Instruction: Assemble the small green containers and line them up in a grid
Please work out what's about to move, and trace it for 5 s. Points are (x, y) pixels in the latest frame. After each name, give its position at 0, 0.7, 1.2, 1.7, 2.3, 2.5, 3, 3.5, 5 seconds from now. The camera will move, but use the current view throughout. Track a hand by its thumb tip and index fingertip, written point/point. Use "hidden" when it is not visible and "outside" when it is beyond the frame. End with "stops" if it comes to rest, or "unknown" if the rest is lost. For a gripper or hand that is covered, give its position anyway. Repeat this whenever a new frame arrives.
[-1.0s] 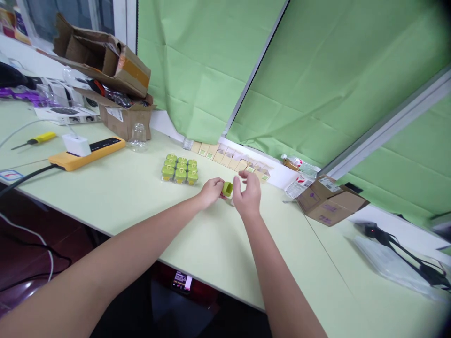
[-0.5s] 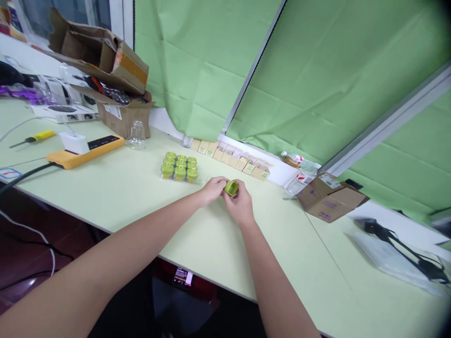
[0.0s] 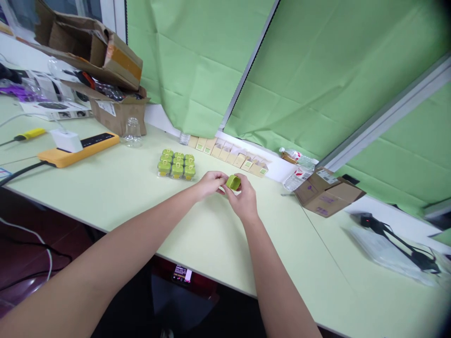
green plastic container insert: (233, 183) (223, 176) (225, 180) (225, 182) (223, 179) stops
small white cube: hidden (233, 187) (232, 185) (230, 184) (229, 180) stops
left hand: (230, 180)/(230, 182) (218, 174)/(218, 176) (221, 176)/(221, 179) (223, 178)/(220, 181) (221, 178)/(221, 180) (223, 175)/(223, 178) (226, 169)/(225, 176) stops

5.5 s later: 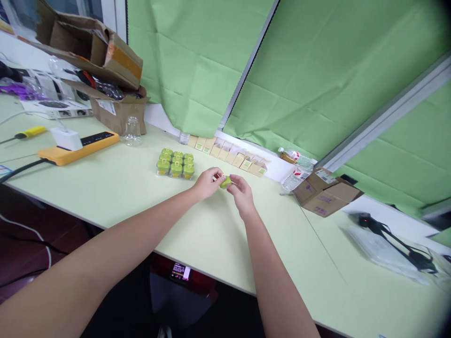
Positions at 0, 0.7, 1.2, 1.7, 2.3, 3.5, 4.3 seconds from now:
green plastic container insert: (225, 182) (226, 196) (232, 191) (235, 186) (227, 187) (224, 190) (225, 191)
left hand: (226, 178)/(224, 180) (227, 187)/(227, 189) (218, 185)/(219, 175) (228, 203)/(228, 191) (229, 204)/(223, 195) (226, 202)/(224, 193) (226, 196)/(227, 190)
right hand: (227, 184)/(229, 177) (226, 189)/(226, 189) (232, 185)/(232, 187) (237, 179)/(237, 182) (232, 180)/(233, 183) (229, 183)/(230, 187) (224, 187)/(225, 190)

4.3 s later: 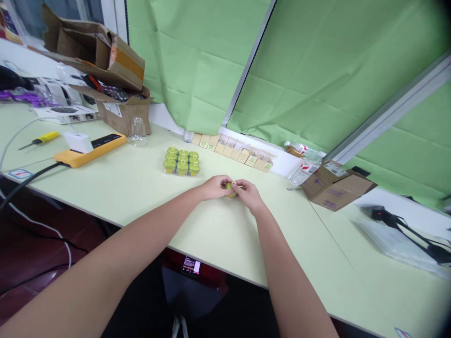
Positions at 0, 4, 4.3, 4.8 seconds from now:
green plastic container insert: (231, 188) (272, 196) stops
green plastic container insert: (195, 168) (195, 168) (201, 173) (213, 181)
small clear plastic cup: (194, 174) (194, 174) (200, 178) (211, 185)
left hand: (233, 192)/(234, 187) (225, 177)/(221, 179) (208, 168)/(212, 163) (212, 172)/(217, 172)
right hand: (230, 183)/(232, 186) (290, 146)/(272, 149) (242, 181)/(240, 181) (236, 183)/(235, 181)

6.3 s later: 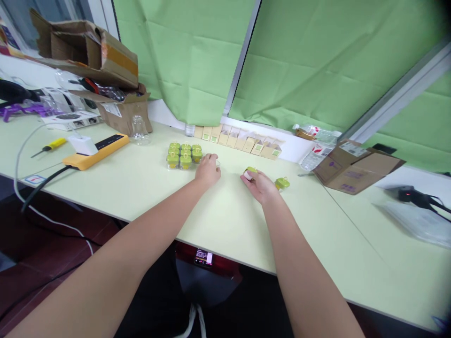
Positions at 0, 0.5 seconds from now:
green plastic container insert: (252, 172) (234, 178)
left hand: (218, 169)/(219, 159) (233, 182)/(246, 171)
right hand: (248, 171)/(252, 169) (238, 175)/(236, 177)

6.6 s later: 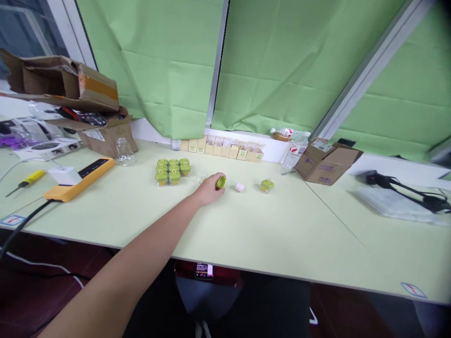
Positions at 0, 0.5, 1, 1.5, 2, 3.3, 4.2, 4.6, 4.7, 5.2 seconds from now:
green plastic container insert: (221, 182) (220, 180) (228, 181) (228, 185) (228, 185) (228, 191) (226, 185) (227, 185) (224, 180) (218, 187)
left hand: (223, 191)/(227, 180) (222, 187)/(225, 174) (224, 186)/(231, 174) (225, 183)/(228, 184) (227, 183)/(226, 182) (235, 183)/(232, 190) (232, 182)/(227, 190) (232, 183)/(228, 188) (229, 179)/(226, 184) (216, 185)/(218, 187)

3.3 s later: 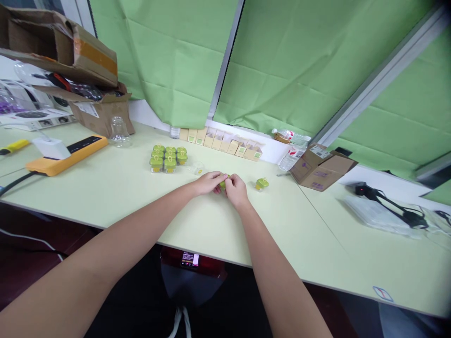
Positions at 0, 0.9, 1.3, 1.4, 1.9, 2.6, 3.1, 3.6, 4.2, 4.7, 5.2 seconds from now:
green plastic container insert: (223, 183) (223, 177) (223, 176) (221, 172) (213, 179) stops
left hand: (231, 175)/(228, 183) (228, 175)/(222, 182) (228, 175)/(224, 180) (225, 172)/(222, 176) (211, 176)/(214, 179) (206, 156)/(195, 162) (208, 156)/(204, 159) (206, 164)/(216, 158) (208, 171)/(211, 174) (218, 168)/(205, 172) (214, 163)/(214, 170)
right hand: (227, 179)/(228, 184) (225, 177)/(224, 177) (226, 176)/(225, 176) (229, 174)/(229, 175) (228, 185)/(225, 186) unknown

